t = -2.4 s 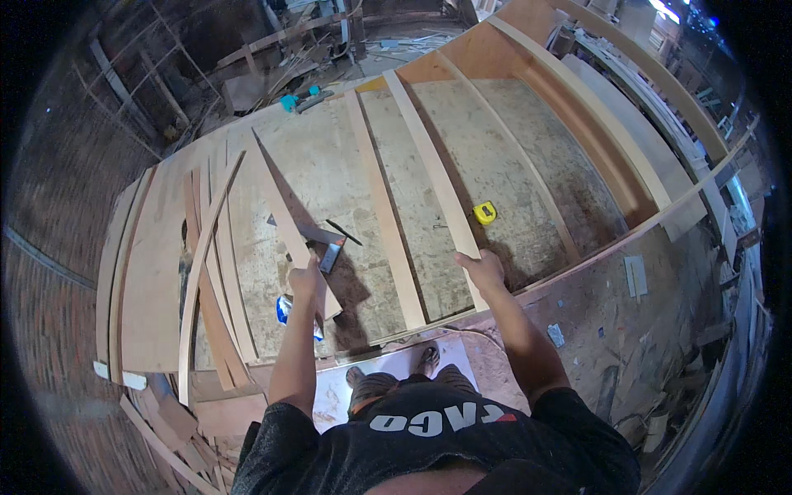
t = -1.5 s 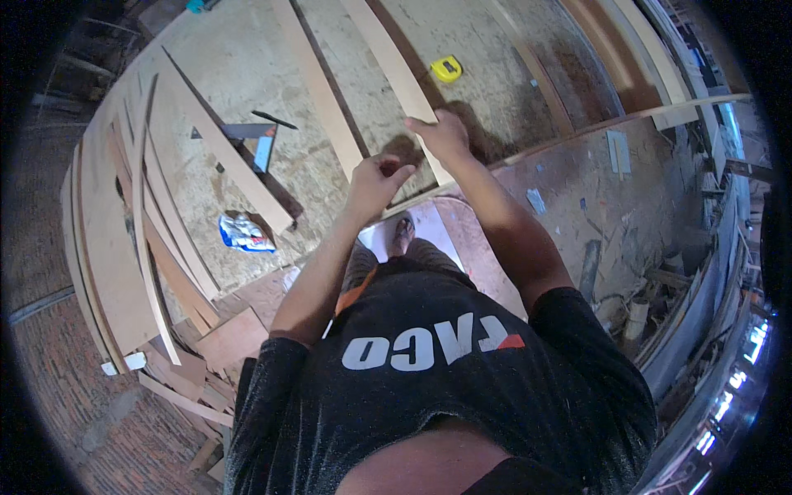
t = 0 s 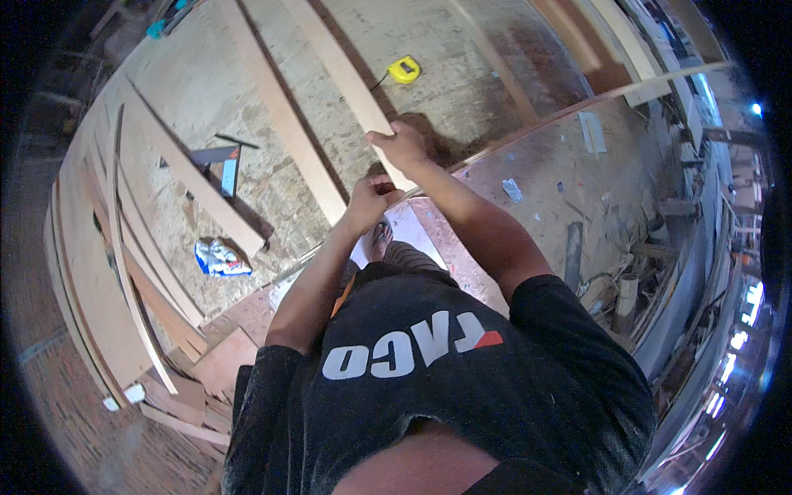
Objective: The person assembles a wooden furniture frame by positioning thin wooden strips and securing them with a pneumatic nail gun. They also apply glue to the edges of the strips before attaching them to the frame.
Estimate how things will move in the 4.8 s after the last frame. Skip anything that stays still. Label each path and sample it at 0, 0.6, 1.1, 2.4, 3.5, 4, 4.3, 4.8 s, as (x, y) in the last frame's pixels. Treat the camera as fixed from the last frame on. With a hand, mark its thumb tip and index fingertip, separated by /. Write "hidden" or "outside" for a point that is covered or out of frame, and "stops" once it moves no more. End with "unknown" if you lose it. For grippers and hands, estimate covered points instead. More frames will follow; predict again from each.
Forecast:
pale thin wooden strip: (346, 77) (350, 91) (341, 84) (331, 62) (318, 56) stops
pale thin wooden strip: (188, 171) (188, 171) (188, 171) (188, 171) (188, 171) (171, 160) (163, 163) (260, 93)
left hand: (401, 196)/(402, 188) (403, 195)/(404, 189) (403, 196)/(403, 193) (403, 195)/(401, 192) (323, 191)/(307, 189) (247, 203)/(211, 196) (237, 210)/(200, 193) (328, 197)/(303, 158)
right hand: (368, 136)/(387, 133) (369, 139)/(384, 139) (368, 141)/(388, 132) (383, 156)/(393, 149) (388, 158)/(396, 151) (401, 158)/(416, 139) (419, 201)/(432, 187) (468, 251)/(480, 242)

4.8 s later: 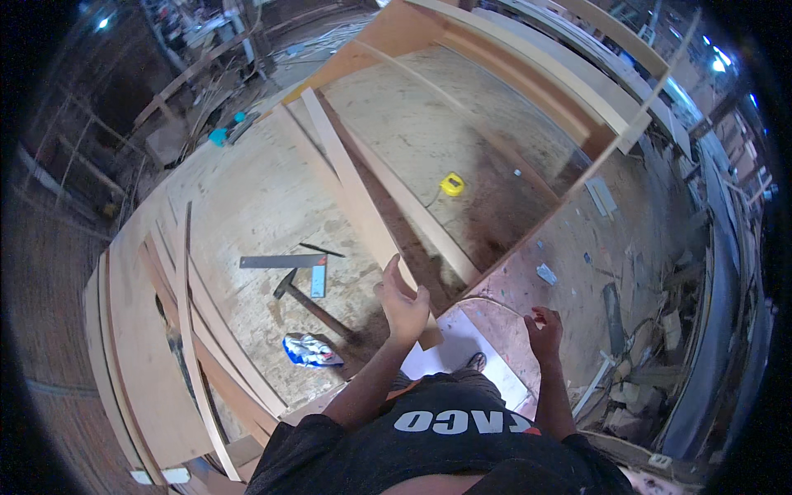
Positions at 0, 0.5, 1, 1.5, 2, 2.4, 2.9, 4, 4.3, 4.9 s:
pale thin wooden strip: (359, 204) (392, 174) (372, 153) stops
left hand: (417, 289)/(395, 258) (466, 240)/(433, 218) (584, 279)/(581, 278) (618, 222)/(614, 219) (577, 206)/(572, 210) (567, 155)/(561, 158) (544, 134)/(541, 137) (452, 56)/(450, 60) (430, 52)/(428, 56) (343, 33)/(343, 38)
right hand: (528, 321)/(535, 311) (583, 363)/(587, 360) (610, 328)/(610, 326) (612, 381)/(608, 385) (663, 239)/(662, 239) (629, 193)/(628, 195) (602, 128)/(603, 131) (471, 48)/(471, 49) (394, 13)/(393, 14) (368, 49)/(369, 49)

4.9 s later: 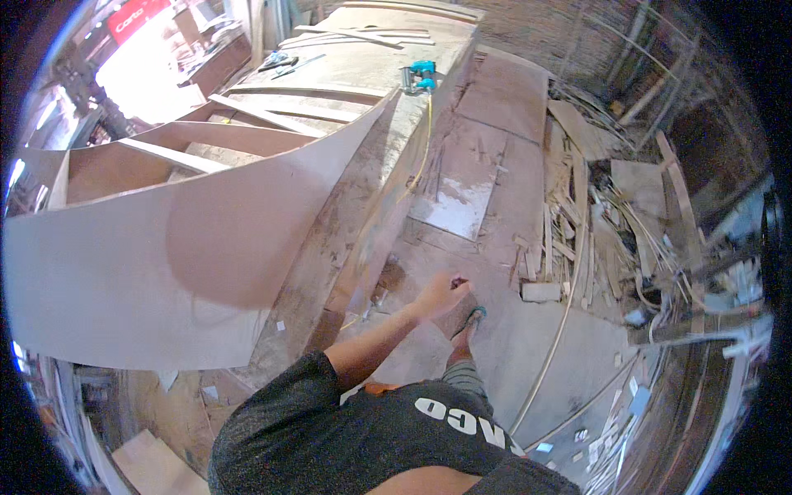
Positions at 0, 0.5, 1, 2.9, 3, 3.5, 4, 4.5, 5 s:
pale thin wooden strip: (292, 110) (292, 110) (292, 110) (292, 110) (292, 110) (304, 109) (306, 100) (309, 96) (308, 110)
pale thin wooden strip: (262, 115) (262, 115) (273, 124) (261, 136) (265, 131) (284, 113) stops
left hand: (469, 285)/(465, 284) (367, 129)/(364, 134) (308, 143)/(292, 151) (295, 159)/(283, 174) (298, 160)/(280, 169) (347, 140)/(356, 127) (351, 132)/(357, 123) (368, 123)/(354, 129) (370, 130)/(354, 136)
right hand: (493, 418)/(491, 421) (578, 197)/(576, 198) (479, 168)/(478, 168) (423, 129)/(421, 130) (425, 126)/(423, 126) (432, 118)/(430, 119) (436, 99)/(441, 96) (425, 93)/(438, 99) (436, 91)/(441, 93)

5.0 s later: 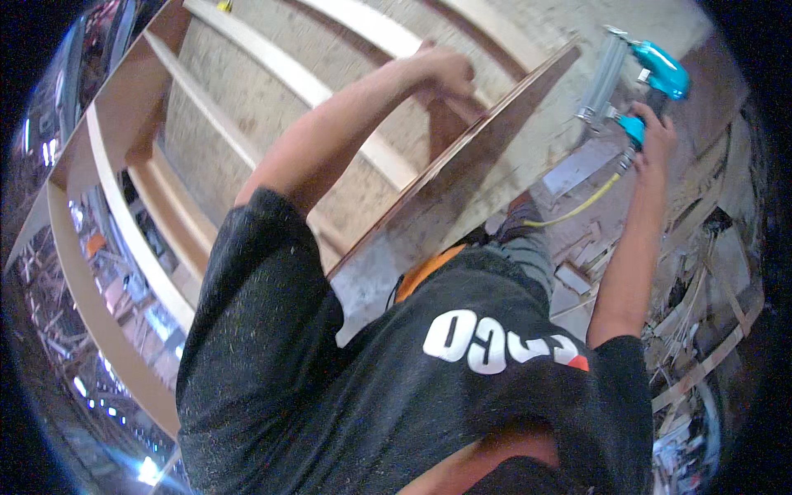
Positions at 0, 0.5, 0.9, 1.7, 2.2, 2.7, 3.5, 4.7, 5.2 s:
pale thin wooden strip: (365, 22) (382, 35) (355, 18) (354, 22) (359, 21) (366, 23) (353, 24) stops
teal pneumatic nail gun: (641, 87) (674, 155) (694, 187) (683, 199) (661, 192) (656, 188) (674, 206) (626, 202) (550, 178)
left hand: (480, 110)/(453, 85) (461, 106)/(466, 85) (446, 95)/(463, 86) (476, 111)/(447, 90) (473, 110)/(447, 87) (482, 112)/(448, 89) (460, 107)/(456, 89) (470, 110)/(450, 84) (458, 103)/(452, 87)
right hand: (639, 104)/(643, 110) (667, 169)/(673, 174) (674, 194)/(688, 196) (655, 201)/(669, 200) (642, 194)/(652, 194) (640, 191)/(651, 191) (655, 202)/(662, 203) (622, 186)/(619, 194) (546, 158)/(533, 157)

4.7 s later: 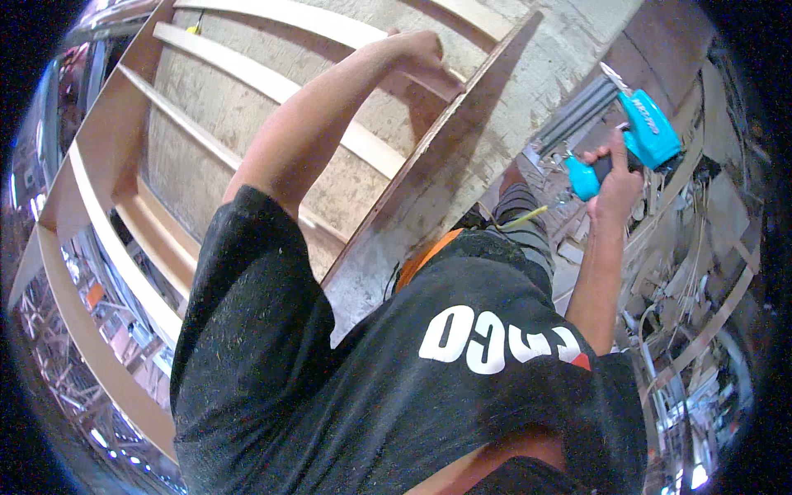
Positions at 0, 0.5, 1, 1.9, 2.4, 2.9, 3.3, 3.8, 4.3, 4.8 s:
teal pneumatic nail gun: (616, 136) (525, 132) (513, 145) (502, 151) (505, 150) (504, 150) (505, 151) (499, 161) (494, 161) (490, 162)
left hand: (446, 92)/(422, 72) (433, 87)/(424, 74) (421, 82)/(423, 72) (439, 88)/(415, 71) (444, 85)/(418, 71) (441, 84)/(423, 73) (421, 82)/(427, 69) (433, 85)/(424, 71) (435, 77)/(431, 67) (431, 68)/(435, 62)
right hand: (608, 132)/(606, 141) (529, 121)/(515, 124) (521, 133)/(505, 141) (509, 136)/(492, 146) (510, 135)/(493, 145) (510, 134)/(493, 145) (512, 136)/(495, 147) (507, 149)/(489, 161) (501, 147)/(482, 159) (499, 149)/(478, 160)

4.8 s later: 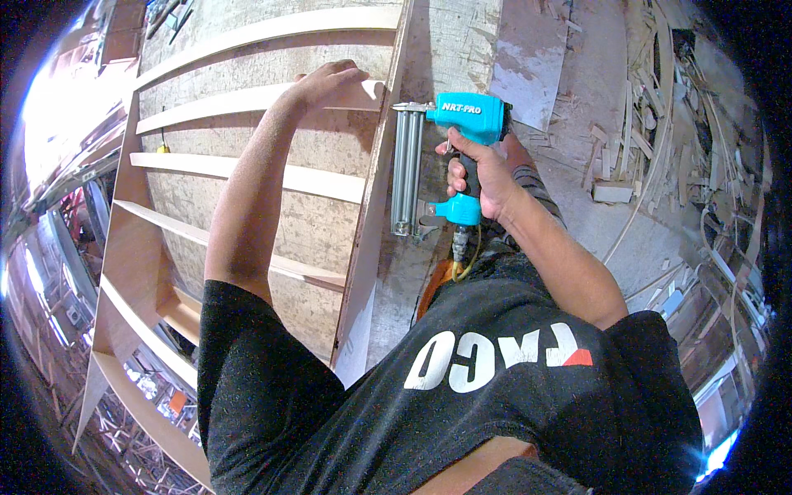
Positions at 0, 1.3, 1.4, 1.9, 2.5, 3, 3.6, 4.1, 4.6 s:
pale thin wooden strip: (226, 168) (226, 168) (226, 168) (226, 168) (226, 168) (239, 173) (239, 148) (250, 116) (250, 91)
teal pneumatic nail gun: (453, 147) (454, 140) (454, 141) (454, 133) (518, 72) (520, 68) (523, 73) (519, 66) (505, 68)
left hand: (360, 89)/(365, 82) (352, 73)/(360, 75) (352, 74)/(360, 73) (354, 85)/(358, 72) (248, 105)/(235, 115) (323, 203)/(336, 169) (313, 175)/(313, 155) (335, 148)/(342, 119) (383, 112)/(340, 113)
right hand: (453, 130)/(442, 151) (452, 122)/(444, 144) (454, 122)/(446, 143) (452, 116)/(446, 137) (525, 53)/(507, 68) (527, 46)/(511, 63) (526, 50)/(510, 67) (523, 49)/(508, 68) (505, 49)/(495, 66)

